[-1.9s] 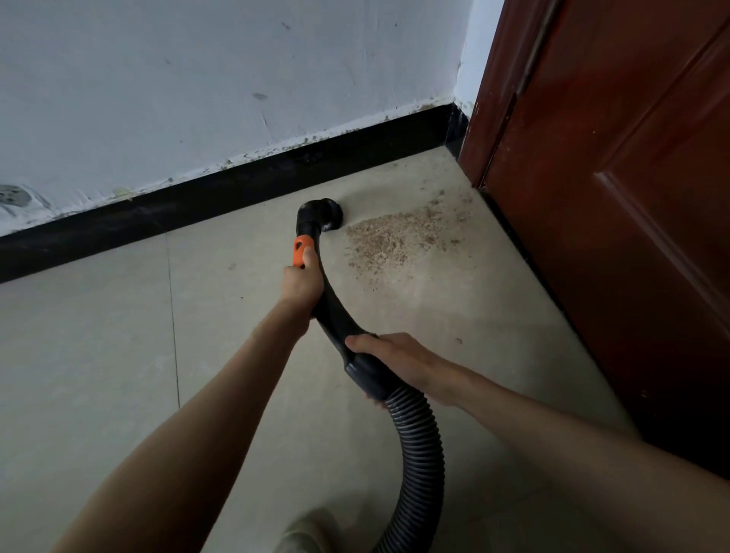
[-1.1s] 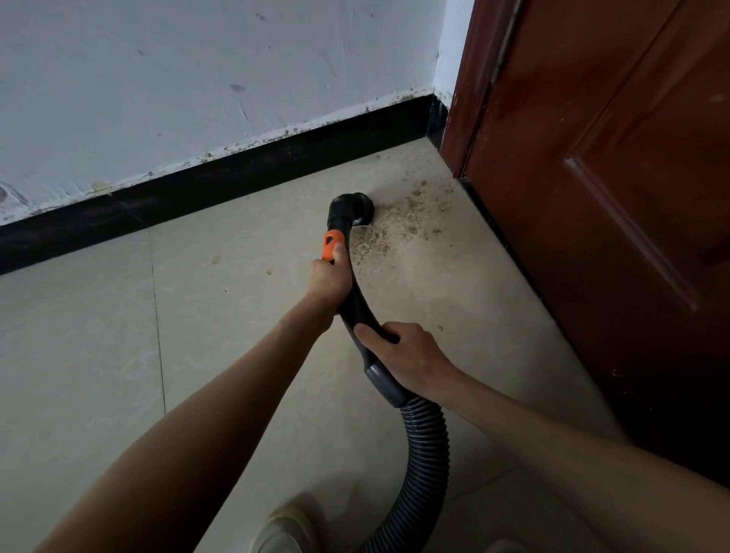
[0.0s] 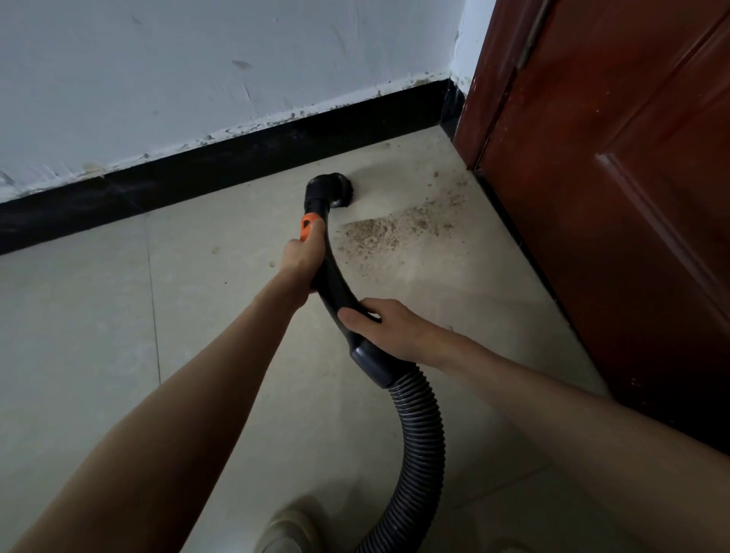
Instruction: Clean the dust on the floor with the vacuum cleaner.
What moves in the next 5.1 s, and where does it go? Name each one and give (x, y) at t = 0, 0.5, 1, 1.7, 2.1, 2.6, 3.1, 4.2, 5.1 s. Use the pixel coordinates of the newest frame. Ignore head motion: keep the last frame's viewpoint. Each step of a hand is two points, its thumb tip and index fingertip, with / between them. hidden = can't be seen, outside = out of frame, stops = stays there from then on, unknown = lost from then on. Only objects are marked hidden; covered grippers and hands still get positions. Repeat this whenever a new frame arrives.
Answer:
black vacuum hose with handle and brush nozzle: (338, 296) (331, 336) (364, 321) (410, 278) (378, 275) (335, 335) (358, 354) (416, 294) (299, 333)
left hand: (319, 217)/(323, 247) (306, 263)/(315, 291) (348, 250)/(351, 281) (412, 210)/(401, 240) (372, 210)/(368, 238) (315, 272)/(321, 292) (340, 294)/(346, 317) (415, 232)/(410, 259) (278, 287)/(284, 297)
right hand: (335, 308)/(343, 327) (323, 343)/(349, 378) (357, 330)/(382, 377) (405, 284)/(420, 327) (373, 282)/(390, 324) (335, 348)/(364, 389) (354, 368)/(381, 416) (406, 301)/(421, 348) (298, 345)/(325, 370)

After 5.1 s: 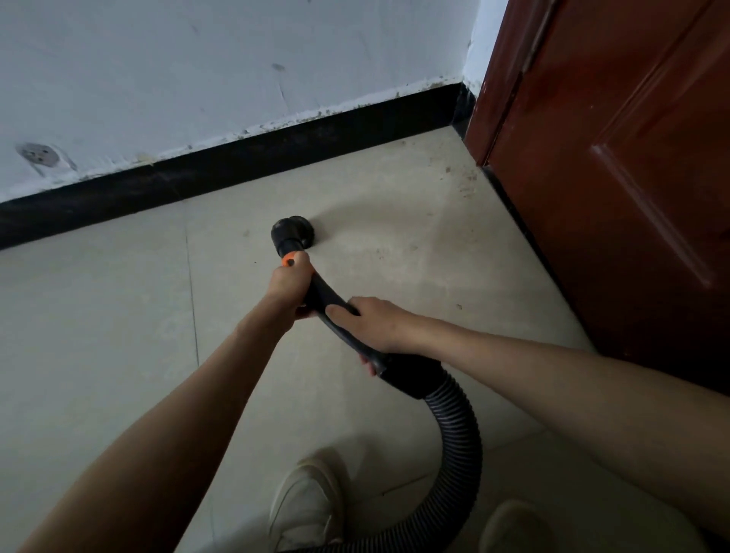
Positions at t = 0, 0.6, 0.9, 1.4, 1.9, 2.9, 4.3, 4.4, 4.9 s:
black vacuum hose with handle and brush nozzle: (325, 299) (330, 329) (391, 335) (430, 315) (450, 357) (492, 298) (483, 255) (476, 249) (449, 225)
left hand: (307, 260)/(311, 270) (310, 288)/(318, 301) (378, 292)/(382, 307) (430, 275)/(430, 295) (444, 309)/(445, 326) (496, 253)/(493, 275) (495, 214)/(486, 242) (489, 209)/(479, 238) (462, 187)/(448, 215)
right hand: (326, 305)/(349, 330) (337, 341)/(356, 366) (388, 347)/(410, 388) (425, 324)/(439, 375) (448, 370)/(458, 429) (493, 305)/(484, 342) (477, 258)/(467, 289) (471, 252)/(461, 283) (445, 227)/(436, 257)

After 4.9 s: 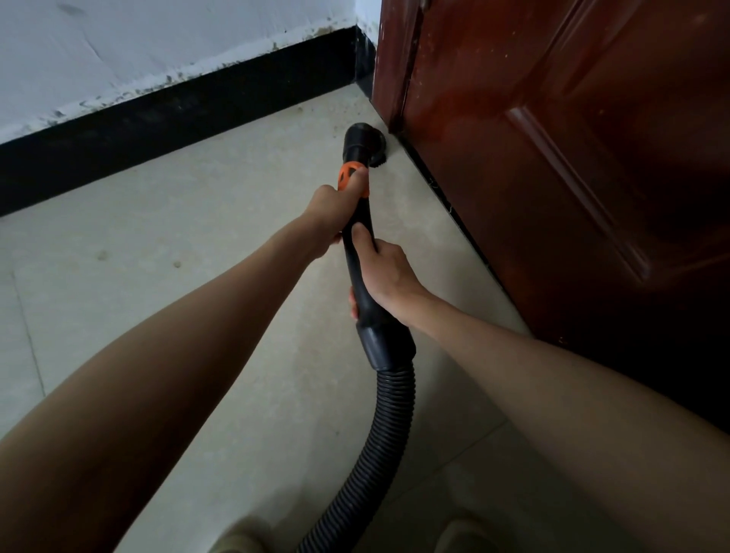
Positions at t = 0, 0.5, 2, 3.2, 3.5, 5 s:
black vacuum hose with handle and brush nozzle: (358, 219) (330, 199) (271, 296) (332, 224) (343, 207) (298, 335)
left hand: (368, 169)/(359, 203) (327, 143)/(329, 180) (217, 202)/(244, 235) (304, 138)/(309, 167) (328, 114)/(322, 147) (348, 241)/(327, 247)
right hand: (352, 226)/(348, 262) (319, 204)/(321, 240) (315, 312)/(332, 376) (361, 240)/(368, 296) (368, 223)/(364, 279) (372, 201)/(366, 225)

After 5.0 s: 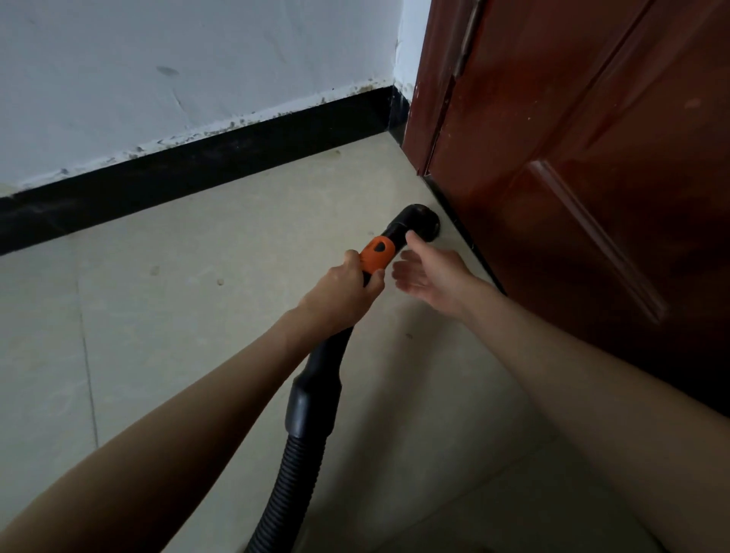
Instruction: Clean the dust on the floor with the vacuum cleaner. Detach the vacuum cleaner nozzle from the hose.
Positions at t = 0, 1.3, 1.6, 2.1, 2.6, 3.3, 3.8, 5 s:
black vacuum hose with handle and brush nozzle: (328, 353) (268, 472) (259, 497) (147, 365) hidden hidden hidden hidden
left hand: (380, 269)/(360, 274) (324, 432)/(325, 411) (317, 457)/(316, 434) (183, 254)/(181, 285) unknown
right hand: (403, 235)/(395, 256) (345, 370)/(339, 378) (340, 391)/(334, 404) (267, 268)/(263, 276) unknown

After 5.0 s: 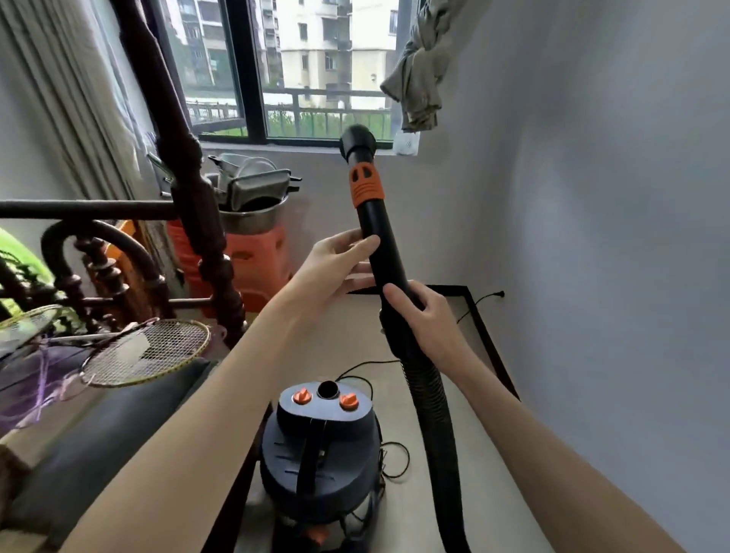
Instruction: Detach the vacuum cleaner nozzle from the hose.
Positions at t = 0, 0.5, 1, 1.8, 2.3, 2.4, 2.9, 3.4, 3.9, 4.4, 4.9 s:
black vacuum hose with handle and brush nozzle: (388, 265) (373, 274) (373, 332) (373, 349) (367, 360) (364, 359) (361, 331) (364, 342) (431, 393) (359, 403) (306, 469)
left hand: (376, 240)/(384, 233) (334, 304)/(336, 304) (345, 390)/(339, 385) (349, 402)/(344, 403) (350, 399)/(343, 402) (351, 393)/(341, 389) (357, 335)/(361, 325) (361, 350)/(345, 330) (440, 423)/(419, 387) (362, 453)/(349, 429) (297, 504)/(279, 487)
right hand: (384, 289)/(385, 302) (374, 295)/(379, 304) (372, 345)/(381, 349) (374, 355)/(377, 364) (371, 372)/(376, 372) (369, 372)/(376, 371) (364, 341)/(367, 342) (425, 370)/(437, 351) (456, 388)/(451, 356) (426, 397)/(426, 367) (353, 463)/(352, 434)

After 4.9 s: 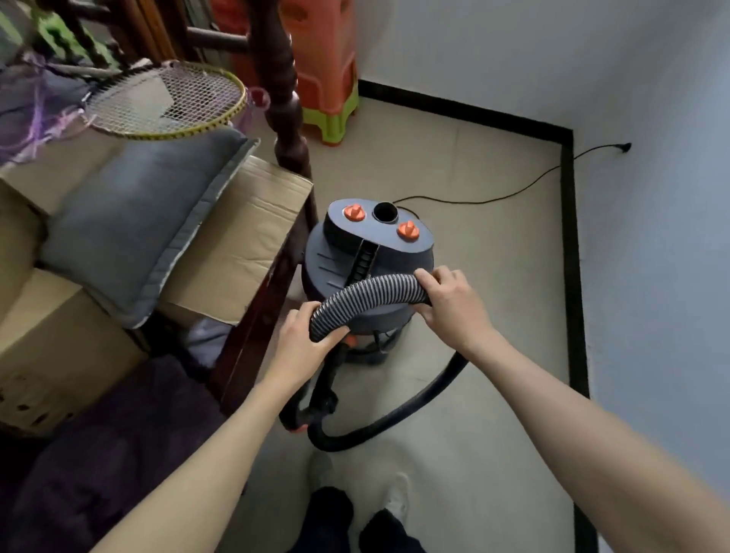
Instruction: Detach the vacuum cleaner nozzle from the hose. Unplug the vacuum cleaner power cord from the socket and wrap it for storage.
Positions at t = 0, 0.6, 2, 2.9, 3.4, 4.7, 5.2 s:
black vacuum hose with handle and brush nozzle: (359, 296) (341, 320) (340, 327) (348, 330) (422, 392) hidden hidden
left hand: (344, 327)/(325, 305) (324, 331)/(311, 317) (336, 325)/(326, 319) (333, 326)/(323, 308) (425, 321)/(423, 269) outside outside
right hand: (413, 302)/(418, 272) (370, 339)/(382, 320) (352, 331)/(379, 335) (368, 345)/(382, 335) (496, 353)/(523, 301) outside outside

